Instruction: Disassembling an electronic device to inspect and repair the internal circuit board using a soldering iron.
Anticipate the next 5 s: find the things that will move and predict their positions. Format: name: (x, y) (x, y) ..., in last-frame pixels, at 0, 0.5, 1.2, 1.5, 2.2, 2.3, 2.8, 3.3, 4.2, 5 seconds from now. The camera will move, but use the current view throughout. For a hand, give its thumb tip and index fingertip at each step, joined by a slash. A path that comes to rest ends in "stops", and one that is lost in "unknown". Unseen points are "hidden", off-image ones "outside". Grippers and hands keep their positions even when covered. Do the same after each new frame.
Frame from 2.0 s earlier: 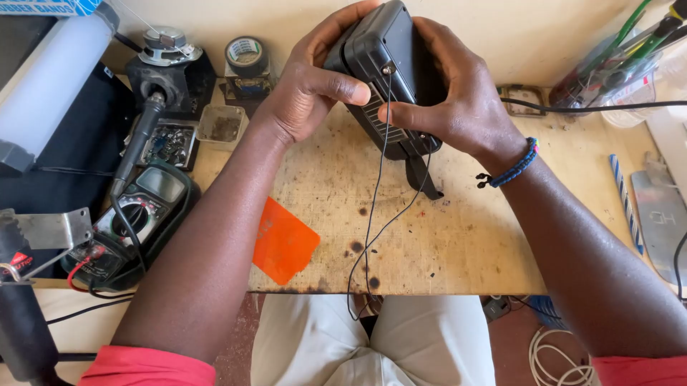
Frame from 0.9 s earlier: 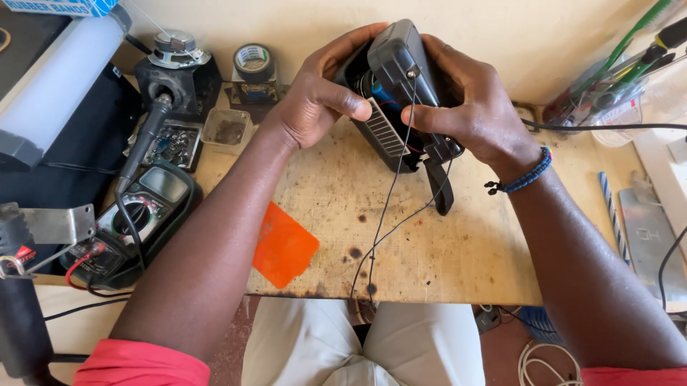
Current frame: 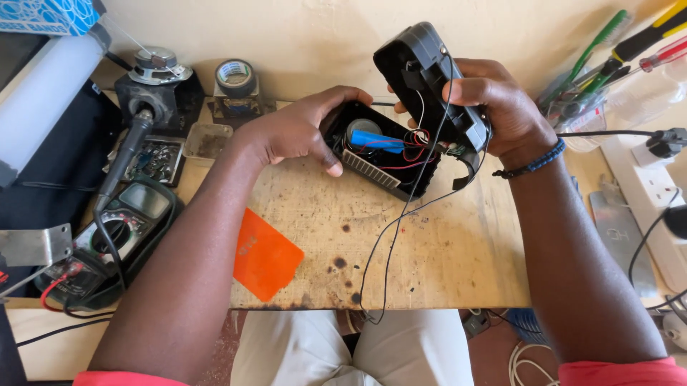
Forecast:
black casing cover with strap: (432, 88) (420, 77) (396, 87) (398, 82) (394, 69) (394, 66) (392, 67) (399, 63) (402, 69) (397, 69)
black casing half with speaker and blue battery: (381, 150) (425, 134) stops
small green circuit board: (459, 151) (463, 135) (454, 98) (452, 90) (449, 70) (447, 67) (444, 65) (452, 64) (449, 79) (447, 73)
left hand: (336, 174)/(373, 104) (365, 156)/(383, 89) (356, 60)/(358, 81) (351, 55)/(346, 66) (357, 49)/(348, 53) (355, 52)/(344, 55) (355, 57)/(348, 70) (360, 61)/(352, 64) (367, 75)/(347, 77) (357, 71)/(341, 80)
right hand: (447, 93)/(410, 91) (446, 74)/(402, 83) (429, 22)/(417, 71) (450, 88)/(442, 89) (438, 115)/(441, 97) (439, 113)/(443, 95) (503, 55)/(525, 48) (467, 77)/(464, 77) (456, 72)/(459, 80) (457, 83)/(458, 86)

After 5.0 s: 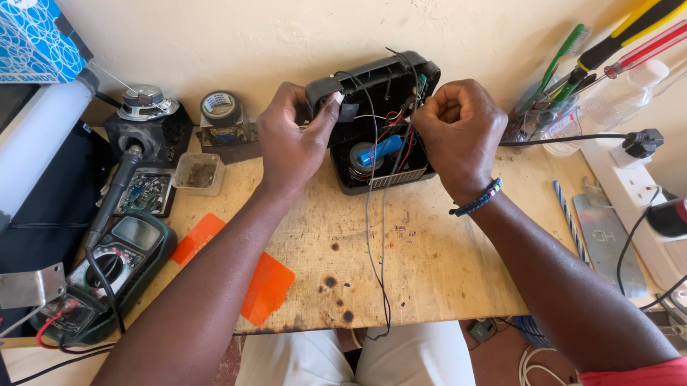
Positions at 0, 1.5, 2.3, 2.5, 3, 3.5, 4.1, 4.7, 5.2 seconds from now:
black casing cover with strap: (371, 92) (372, 96) (368, 93) (370, 95) (367, 88) (364, 79) (371, 83) (379, 85) (383, 87)
small green circuit board: (420, 92) (422, 102) (422, 99) (419, 107) (419, 111) (415, 109) (419, 125) (425, 136) (425, 142)
left hand: (333, 97)/(319, 105) (339, 98)/(320, 108) (335, 95)/(318, 107) (334, 94)/(314, 110) (328, 91)/(320, 96) (325, 86)/(319, 96) (331, 85)/(328, 90) stops
right hand: (430, 101)/(431, 104) (431, 103)/(420, 106) (427, 115)/(424, 113) (427, 119)/(425, 117) (425, 130)/(424, 130) (423, 131)/(426, 126) (435, 110)/(426, 115) (437, 102)/(427, 82) (437, 116)/(432, 134)

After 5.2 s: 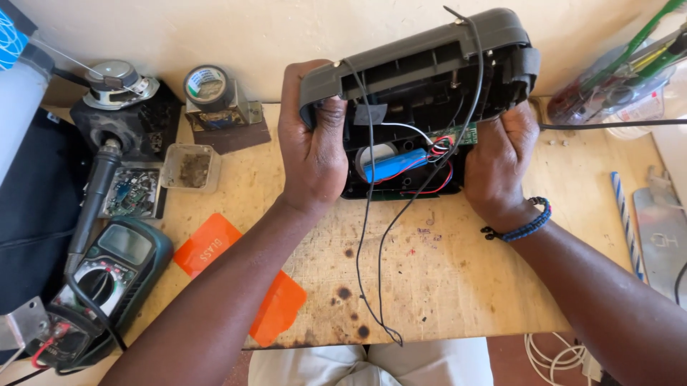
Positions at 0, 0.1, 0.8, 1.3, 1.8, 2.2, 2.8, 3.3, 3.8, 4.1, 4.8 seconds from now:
black casing cover with strap: (416, 75) (416, 75) (404, 64) (384, 55) (377, 57) (367, 62) (356, 60) (354, 63) (366, 78) (365, 97) (365, 97)
small green circuit board: (462, 135) (463, 136) (456, 125) (433, 104) (434, 104) (447, 103) (464, 91) (470, 96) (447, 89) (433, 87) (411, 85)
left hand: (334, 92)/(342, 81) (332, 94)/(343, 81) (333, 76)/(341, 76) (319, 60)/(325, 65) (312, 57)/(316, 63) (308, 57)/(312, 54) (295, 53)/(292, 50) (292, 45)/(291, 47) (329, 65)/(303, 33) (387, 105)/(383, 65) (402, 104)/(404, 60)
right hand: (480, 101)/(472, 126) (481, 96)/(473, 119) (476, 84)/(456, 91) (457, 90)/(440, 77) (439, 115)/(441, 84) (453, 123)/(466, 89) (465, 119)/(494, 87) (465, 125)/(506, 97) (457, 108)/(470, 73) (459, 90)/(461, 63) (440, 75)/(424, 59)

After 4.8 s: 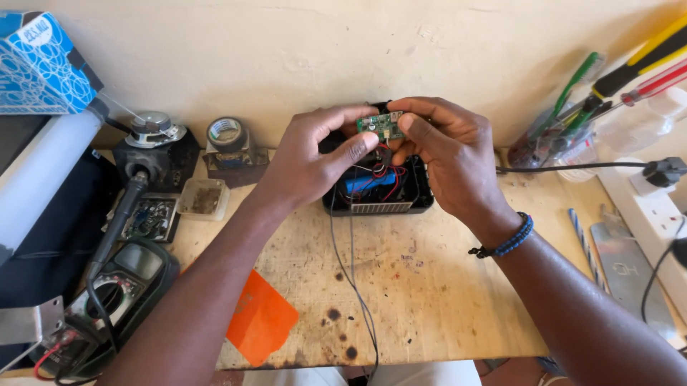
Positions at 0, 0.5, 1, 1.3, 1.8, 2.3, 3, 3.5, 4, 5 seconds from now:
left hand: (372, 137)/(376, 109) (364, 135)/(368, 109) (363, 137)/(370, 114) (363, 137)/(370, 114) (362, 137)/(370, 114) (362, 137)/(370, 114) (361, 138)/(370, 114) (364, 141)/(372, 116) (365, 142)/(369, 114) (364, 141)/(369, 123)
right hand: (402, 119)/(391, 108) (401, 125)/(394, 111) (404, 131)/(397, 118) stops

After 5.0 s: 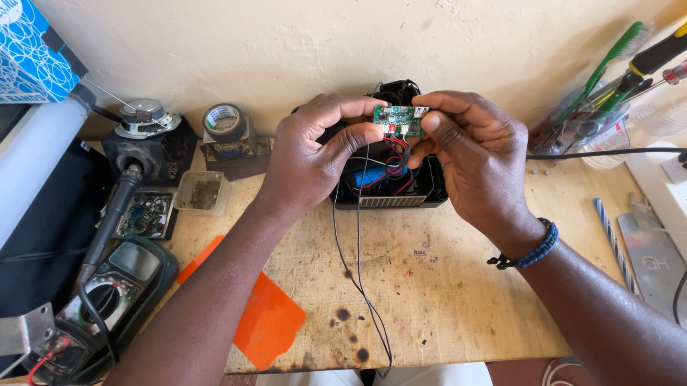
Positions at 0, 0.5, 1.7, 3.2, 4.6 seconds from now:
small green circuit board: (400, 120) (403, 118) (425, 99) (402, 131) (417, 124)
left hand: (378, 129)/(383, 107) (380, 128)/(381, 124) (400, 144)/(391, 144) (390, 152)/(360, 173) (396, 136)/(406, 136)
right hand: (425, 117)/(416, 104) (429, 117)/(420, 102) (455, 99)/(451, 92) (408, 133)/(395, 140) (425, 123)/(413, 131)

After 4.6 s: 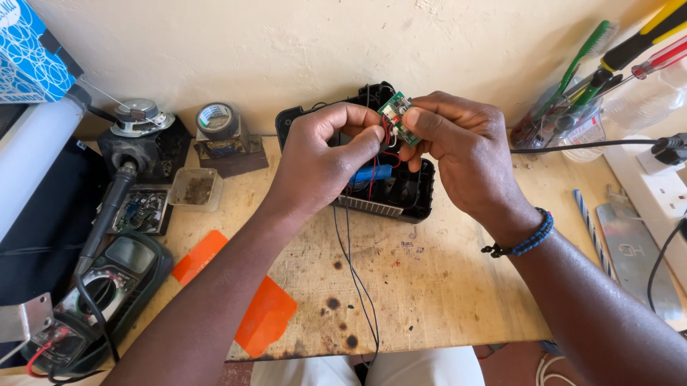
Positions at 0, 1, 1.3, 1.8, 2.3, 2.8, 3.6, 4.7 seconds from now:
small green circuit board: (399, 118) (392, 115) (387, 117) (374, 126) (373, 128) (385, 119) (382, 136) (391, 123)
left hand: (379, 129)/(389, 129) (378, 124)/(380, 125) (369, 127)/(369, 135) (357, 134)/(349, 149) (361, 138)/(343, 153) (368, 123)/(371, 132) (368, 137)/(375, 135) (353, 127)/(376, 130)
right hand: (406, 117)/(395, 125) (400, 118)/(390, 125) (394, 123)/(385, 130) (383, 136)/(373, 141) (379, 143)/(372, 136) (395, 128)/(385, 130) (387, 146)/(375, 120) (389, 130)/(387, 100)

